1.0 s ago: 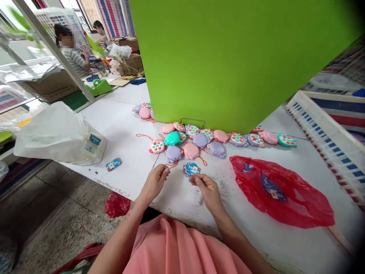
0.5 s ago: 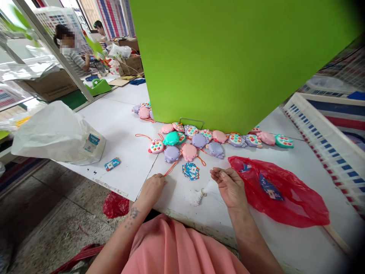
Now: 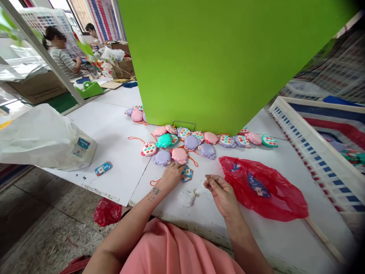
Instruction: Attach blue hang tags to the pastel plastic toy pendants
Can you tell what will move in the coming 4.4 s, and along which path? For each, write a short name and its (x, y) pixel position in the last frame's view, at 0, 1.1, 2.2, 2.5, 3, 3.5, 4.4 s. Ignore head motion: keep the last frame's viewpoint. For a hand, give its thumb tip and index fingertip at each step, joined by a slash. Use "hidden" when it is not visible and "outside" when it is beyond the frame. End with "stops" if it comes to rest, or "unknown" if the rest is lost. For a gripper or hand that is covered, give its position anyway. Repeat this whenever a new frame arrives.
pink plastic toy pendant: (179, 155) (179, 155) (179, 155) (179, 155) (179, 155) (179, 155) (165, 184)
blue hang tag: hidden (182, 174) (186, 178) (183, 173) (179, 190) (188, 186) (175, 187)
left hand: (186, 175)/(186, 168) (182, 175)/(184, 171) (181, 183)/(188, 177) (179, 180)/(185, 177) (181, 184)/(184, 187) (173, 159)/(173, 159) (168, 171)/(168, 176)
right hand: (210, 180)/(208, 177) (191, 175)/(190, 179) (188, 176)/(184, 175) (186, 182)/(184, 184) (189, 179)/(182, 187) (190, 184)/(190, 188) (175, 183)/(178, 187)

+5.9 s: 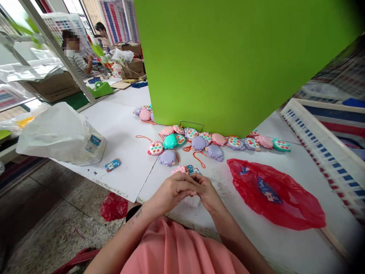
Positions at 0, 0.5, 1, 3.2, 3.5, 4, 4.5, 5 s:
pink plastic toy pendant: (179, 171) (176, 186) (179, 186) hidden hidden hidden hidden hidden
left hand: (196, 191)/(201, 193) (182, 176)/(181, 177) (182, 178)/(182, 177) (189, 197)/(193, 194) (186, 193)/(190, 194) (182, 190)/(189, 187) (171, 175)/(169, 173) (194, 176)/(193, 174)

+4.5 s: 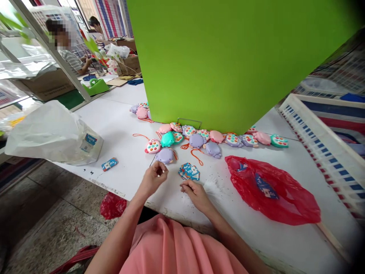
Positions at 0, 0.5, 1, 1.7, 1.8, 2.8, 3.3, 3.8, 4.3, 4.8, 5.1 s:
purple plastic toy pendant: (165, 155) (165, 155) (165, 155) (165, 155) (165, 155) (165, 155) (165, 155) (165, 155) (168, 155) (185, 175) (196, 186)
blue hang tag: hidden hidden (192, 171) (187, 179) (189, 179) (188, 176) (189, 185) (188, 185) (193, 183) (206, 161) (202, 163)
left hand: (169, 174)/(167, 172) (192, 175)/(191, 172) (194, 172)/(195, 168) (191, 178)/(190, 167) (191, 179)/(191, 168) (189, 182)/(194, 173) (183, 181)/(189, 183) (182, 186)/(182, 190) (170, 165)/(169, 150) (180, 172)/(181, 166) (191, 182)/(190, 177)
right hand: (184, 186)/(181, 187) (220, 179)/(222, 178) (212, 182)/(210, 178) (194, 178)/(193, 177) (194, 177)/(194, 176) (194, 176)/(191, 176) (191, 180)/(190, 181) (184, 190)/(181, 185) (194, 185)/(193, 187) (205, 164)/(203, 165) (202, 166)/(200, 165)

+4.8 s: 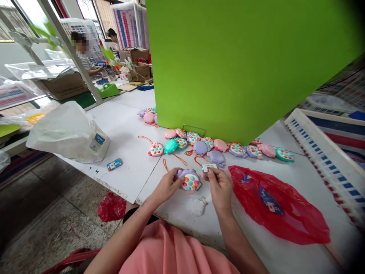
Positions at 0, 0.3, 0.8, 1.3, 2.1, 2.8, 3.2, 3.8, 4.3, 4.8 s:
purple plastic toy pendant: (189, 180) (199, 193) (201, 191) (202, 191) (187, 184) hidden hidden (185, 176) (184, 178) (187, 178)
blue hang tag: (209, 168) (205, 170) (209, 170) (210, 171) (188, 193) hidden hidden hidden hidden hidden
left hand: (184, 177)/(185, 172) (194, 188)/(193, 183) (188, 192)/(188, 194) (188, 183)/(186, 188) (187, 179)/(185, 184) (191, 187)/(199, 183) (196, 197)/(201, 201) (198, 194)/(196, 194) (185, 182)/(184, 181) (186, 184)/(186, 183)
right hand: (209, 171)/(207, 171) (205, 172)/(203, 172) (208, 173)/(206, 172) (210, 172)/(207, 172) (190, 187)/(190, 194) (190, 185)/(189, 187) (189, 184)/(189, 186) (189, 183)/(187, 183) (191, 183)/(186, 180) (192, 184)/(187, 184)

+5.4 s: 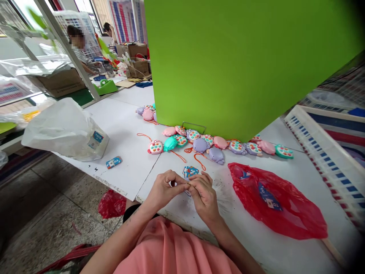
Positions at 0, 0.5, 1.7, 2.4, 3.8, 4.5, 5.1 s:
bundle of white plastic tag fasteners: hidden hidden (198, 195) (192, 178) (193, 191) (200, 214) (200, 214)
left hand: (189, 186)/(186, 186) (187, 187)/(185, 187) (197, 203)/(202, 189) (185, 177)/(184, 176) (184, 176)/(184, 179) (198, 192)/(201, 190) (197, 182)/(197, 184)
right hand: (191, 185)/(187, 189) (190, 185)/(185, 189) (274, 174)/(269, 168) (199, 183)/(191, 169) (200, 191)/(197, 178) (212, 182)/(207, 183) (202, 186)/(199, 188)

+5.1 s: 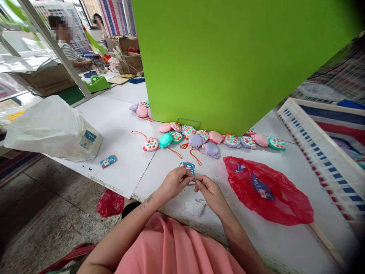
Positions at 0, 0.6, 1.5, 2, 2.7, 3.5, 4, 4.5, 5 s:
pink toy pendant with colored buttons: (151, 145) (151, 145) (151, 145) (151, 145) (151, 145) (151, 145) (152, 147) (190, 180) (189, 187)
blue hang tag: hidden (191, 178) (191, 177) (190, 175) (188, 174) (184, 183) (193, 181) (195, 163) (196, 163)
left hand: (192, 177)/(192, 179) (192, 185)/(187, 172) (191, 176)/(189, 173) (190, 177)/(189, 171) (191, 178)/(191, 172) (183, 173)/(184, 176) (158, 154)/(152, 144) (193, 191)/(195, 178) (184, 176)/(184, 181)
right hand: (197, 181)/(194, 182) (198, 180)/(196, 180) (196, 174)/(194, 173) (196, 174)/(193, 172) (193, 175)/(191, 176) (186, 180)/(185, 180) (195, 179)/(195, 182) (197, 163)/(196, 165) (196, 168)/(196, 167)

